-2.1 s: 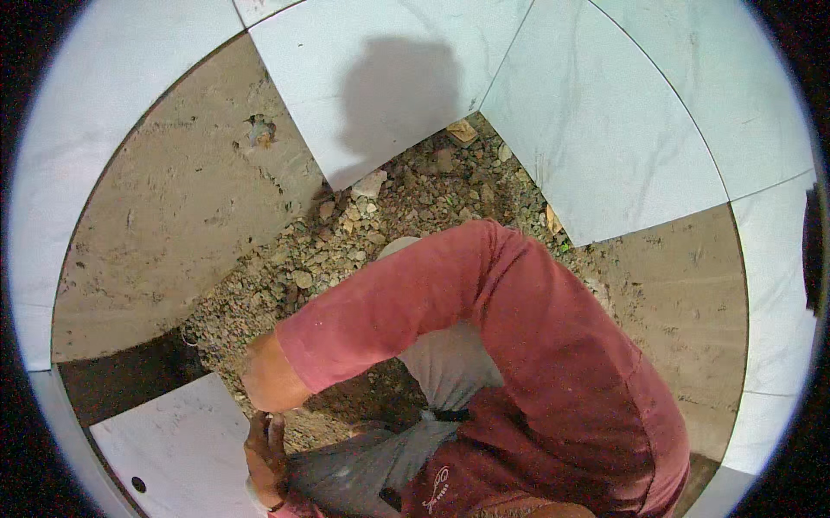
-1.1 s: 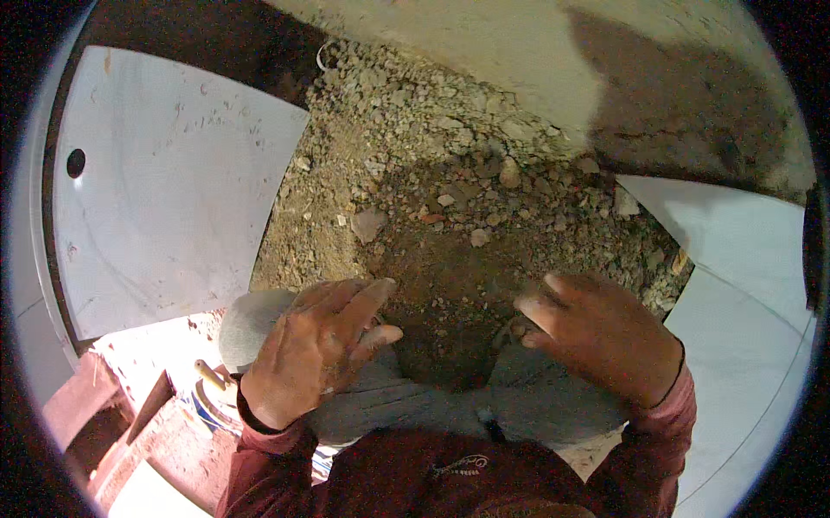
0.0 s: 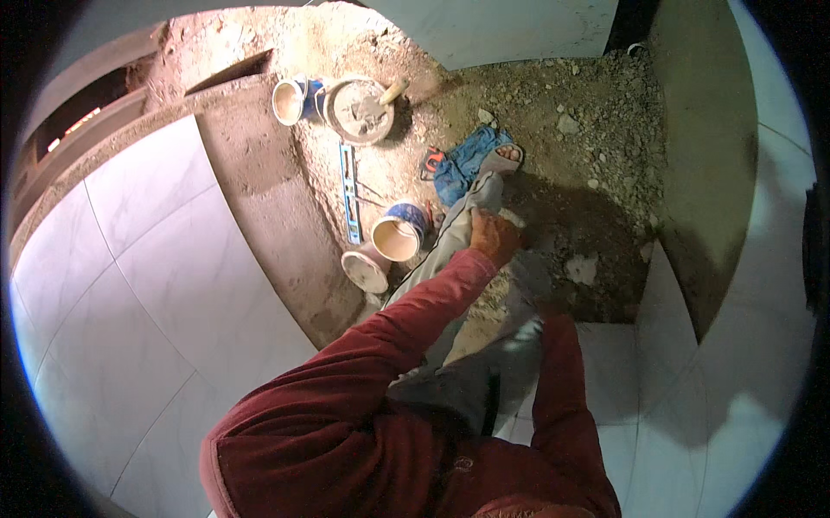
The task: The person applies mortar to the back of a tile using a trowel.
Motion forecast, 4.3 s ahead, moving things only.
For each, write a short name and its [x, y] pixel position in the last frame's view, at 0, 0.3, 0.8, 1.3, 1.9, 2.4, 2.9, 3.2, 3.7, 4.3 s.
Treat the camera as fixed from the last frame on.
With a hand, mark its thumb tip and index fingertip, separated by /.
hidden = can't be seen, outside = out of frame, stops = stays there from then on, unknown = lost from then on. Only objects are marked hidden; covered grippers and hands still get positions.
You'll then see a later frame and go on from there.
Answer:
left hand: [511, 241]/[502, 233] [471, 281]/[466, 263] [439, 301]/[462, 313] [521, 288]/[530, 279] [536, 314]/[567, 299] [378, 281]/[412, 265] [221, 277]/[234, 271] [106, 263]/[105, 257] [59, 238]/[52, 254] [70, 224]/[66, 234]
right hand: [541, 294]/[549, 285] [532, 341]/[543, 321] [621, 244]/[624, 239] [678, 201]/[675, 180] [644, 138]/[637, 131] [513, 111]/[532, 101] [341, 71]/[357, 63] [296, 67]/[305, 60] [336, 18]/[345, 16] [201, 92]/[207, 90]

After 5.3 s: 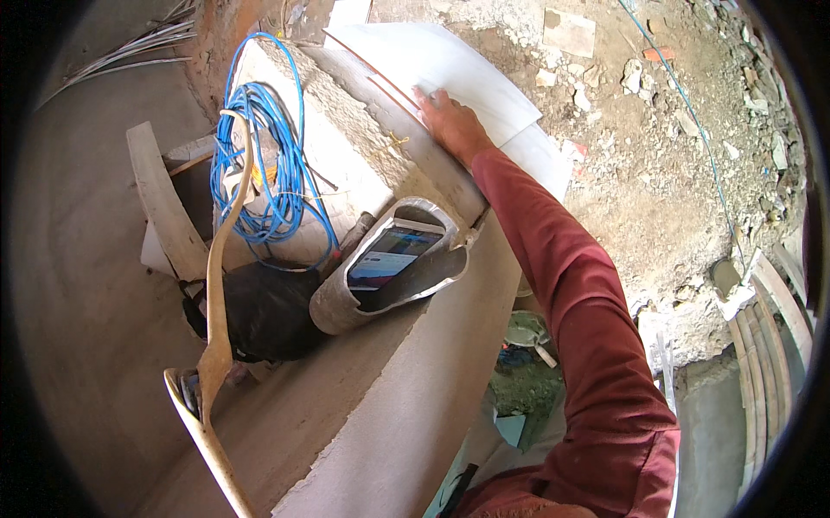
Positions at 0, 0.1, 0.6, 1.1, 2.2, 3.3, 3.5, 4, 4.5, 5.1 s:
square tile with white face and reddish back: [447, 78] [447, 78] [433, 22] [557, 74] [603, 357] [466, 441] [458, 446] [445, 443] [412, 443] [433, 391]
left hand: [233, 496]/[198, 487] [231, 497]/[197, 487] [224, 491]/[193, 482] [232, 501]/[203, 493] outside [446, 459]/[453, 453] [446, 466]/[447, 460] [437, 464]/[439, 457] [421, 467]/[424, 460] [411, 428]/[417, 419]
right hand: [427, 115]/[420, 92] [433, 114]/[419, 91] [465, 50]/[470, 46] [601, 121]/[606, 117] [614, 394]/[612, 391] [487, 469]/[490, 461] [484, 476]/[486, 465] [471, 474]/[470, 466] [472, 409]/[479, 402] [470, 356]/[482, 356]

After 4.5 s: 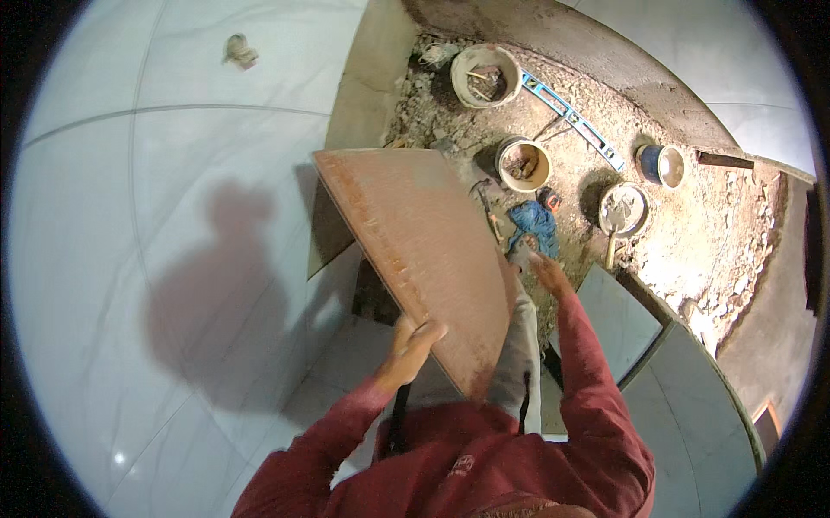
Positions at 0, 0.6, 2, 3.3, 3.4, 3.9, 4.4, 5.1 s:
square tile with white face and reddish back: [431, 253] [460, 192] [518, 154] [517, 145] stops
trowel with wooden handle: [612, 238] [612, 238] [612, 238] [618, 228] [628, 227] [628, 223] [629, 211] [619, 218]
left hand: [439, 327]/[440, 312] [418, 222]/[410, 218] [452, 159]/[443, 148] [452, 159]/[450, 150] [453, 159]/[453, 151] [453, 158]/[450, 150] [454, 157]/[452, 152] [442, 155]/[439, 150]
right hand: [531, 258]/[529, 259] [568, 190]/[559, 204] [588, 146]/[589, 151] [618, 242]/[625, 246] [632, 242]/[635, 246] [636, 239]/[636, 236] [637, 226]/[639, 226] [609, 231]/[617, 226]

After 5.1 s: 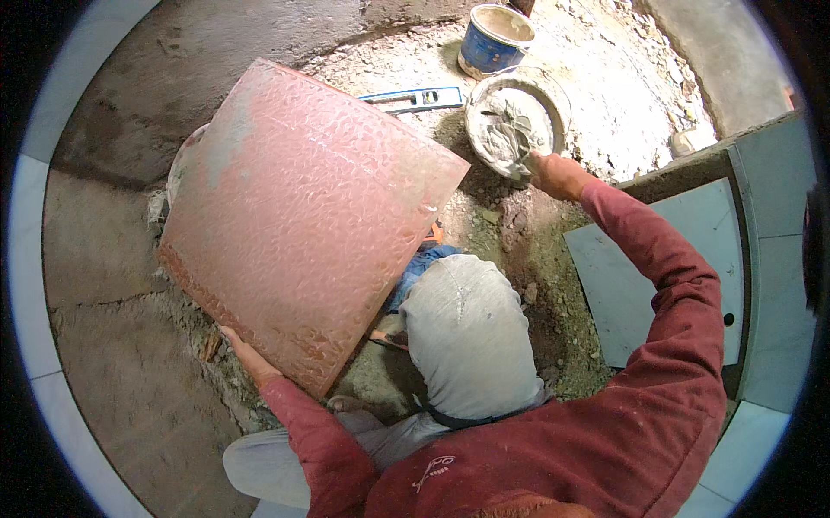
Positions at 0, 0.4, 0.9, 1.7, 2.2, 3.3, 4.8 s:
square tile with white face and reddish back: [305, 220] [299, 222] [302, 223] [301, 225] [281, 241] stops
trowel with wooden handle: [520, 145] [526, 157] [531, 167] [428, 104] [232, 118] [249, 115] [238, 135]
left hand: [219, 330]/[235, 321] [219, 332]/[236, 318] [219, 332]/[237, 320] [238, 331]/[252, 310] [238, 325]/[251, 306] stops
right hand: [530, 176]/[531, 160] [539, 164]/[536, 160] [542, 174]/[532, 177] [491, 149]/[481, 127] [310, 108]/[294, 95] [297, 85]/[316, 95] [272, 115]/[291, 125]

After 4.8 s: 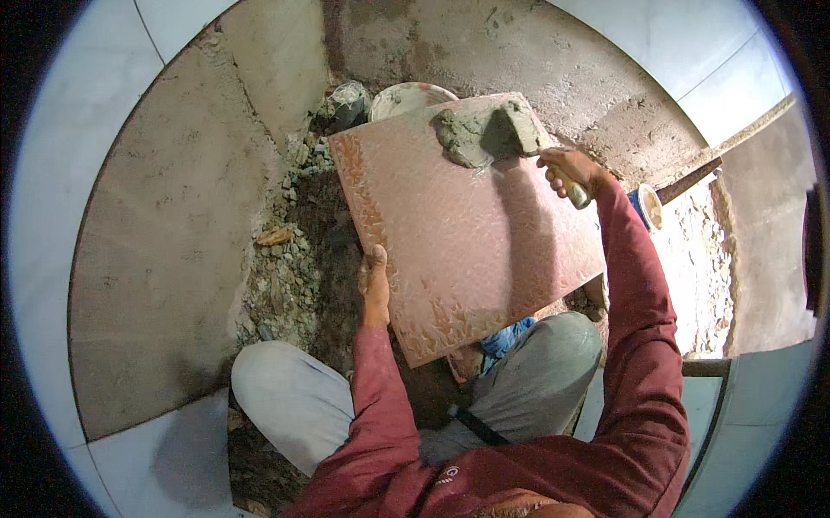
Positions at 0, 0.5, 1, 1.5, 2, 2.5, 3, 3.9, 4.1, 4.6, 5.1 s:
trowel with wooden handle: [532, 142] [447, 159] [480, 132] [532, 130] [457, 171] [407, 157] [407, 145] [541, 131] [546, 161] [664, 256] [637, 287]
right hand: [541, 151]/[539, 166] [468, 177]/[472, 178] [515, 146]/[517, 146] [546, 141]/[549, 151] [475, 178]/[469, 199] [420, 170]/[428, 174] [461, 139]/[455, 137] [554, 149]/[560, 142] [559, 188]/[565, 196] [677, 280]/[683, 278] [648, 314]/[650, 308]

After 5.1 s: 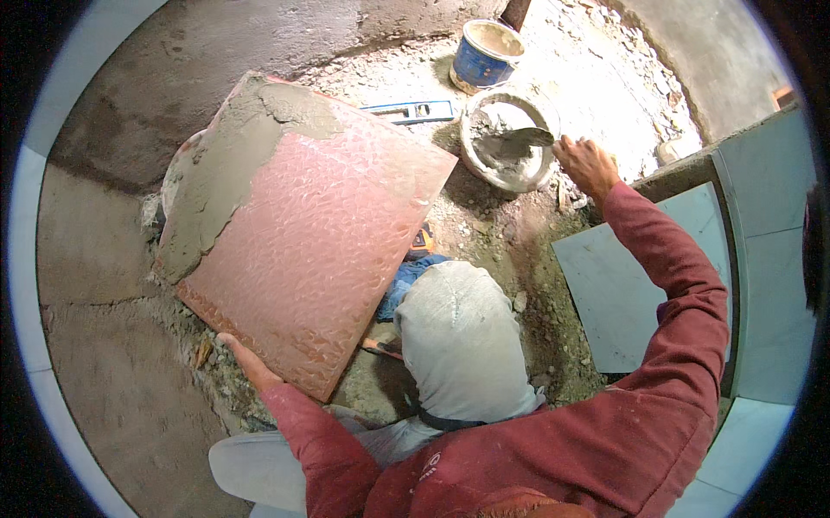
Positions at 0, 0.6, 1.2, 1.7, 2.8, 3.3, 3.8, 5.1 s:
square tile with white face and reddish back: [300, 228] [302, 229] [294, 232] [297, 230] [293, 236] [288, 239] stops
trowel with wooden handle: [533, 137] [509, 159] [507, 167] [510, 151] [333, 74] [338, 171] [297, 166] [391, 141]
right hand: [567, 157]/[566, 149] [529, 167]/[535, 166] [534, 175]/[534, 170] [538, 159]/[537, 171] [381, 84]/[393, 87] [381, 176]/[383, 161] [338, 174]/[349, 168] [436, 164]/[426, 157]

